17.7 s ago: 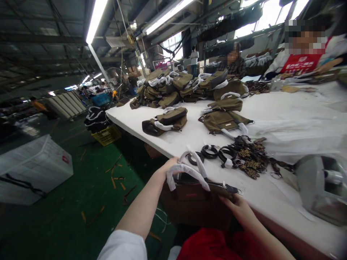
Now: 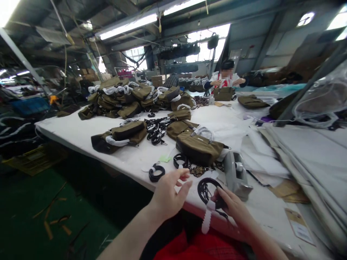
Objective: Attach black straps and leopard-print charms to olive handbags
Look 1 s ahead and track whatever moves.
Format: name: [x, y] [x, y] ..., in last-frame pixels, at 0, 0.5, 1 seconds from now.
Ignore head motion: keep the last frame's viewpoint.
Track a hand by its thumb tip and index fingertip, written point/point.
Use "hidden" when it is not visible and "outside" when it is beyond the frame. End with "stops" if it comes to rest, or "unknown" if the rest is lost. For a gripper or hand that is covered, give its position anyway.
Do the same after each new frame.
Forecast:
coiled black strap: [210, 194] [202, 204] [195, 228]
left hand: [190, 186]/[193, 175] [203, 209]/[207, 202] [194, 236]/[200, 226]
right hand: [214, 186]/[213, 197] [217, 191]/[214, 199] [209, 228]/[216, 255]

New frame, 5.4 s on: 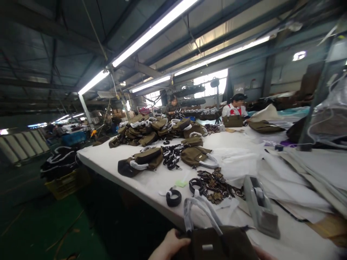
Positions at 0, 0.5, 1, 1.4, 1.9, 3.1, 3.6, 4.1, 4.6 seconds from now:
olive handbag with white-wrapped handles: [217, 244] [216, 257] [195, 243] outside outside [191, 258] outside outside outside
coiled black strap: hidden hidden [237, 250] [225, 251] hidden hidden hidden hidden hidden
left hand: [190, 241]/[185, 234] [174, 235]/[175, 230] outside outside [184, 248]/[188, 259] [194, 255]/outside outside [194, 254]/outside [194, 252]/outside

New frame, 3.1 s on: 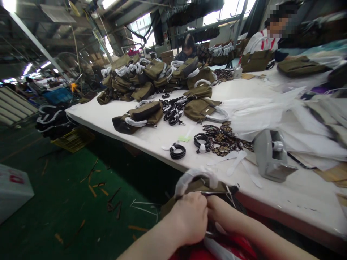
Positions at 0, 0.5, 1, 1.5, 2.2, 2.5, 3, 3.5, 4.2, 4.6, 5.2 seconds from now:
olive handbag with white-wrapped handles: [201, 206] [204, 218] [206, 219] [205, 219] [203, 217] [205, 218] [203, 217] [202, 222] [204, 223] [202, 223] [202, 226]
left hand: [206, 207]/[207, 210] [204, 207]/[207, 206] [203, 201]/[204, 206] [202, 199]/[203, 204] [202, 203]/[203, 202] [205, 211]/[204, 203] [208, 212]/[209, 210] [213, 206]/[206, 207] [214, 205]/[211, 209] [214, 205]/[211, 210] [210, 206]/[209, 214]
right hand: [197, 205]/[195, 207] [204, 203]/[208, 216] [214, 213]/[218, 225] [210, 213]/[217, 222] [203, 206]/[203, 218] [207, 211]/[210, 223] [206, 200]/[210, 212] [216, 208]/[217, 209] [212, 209]/[211, 213] [212, 208]/[211, 212] [211, 210]/[211, 218]

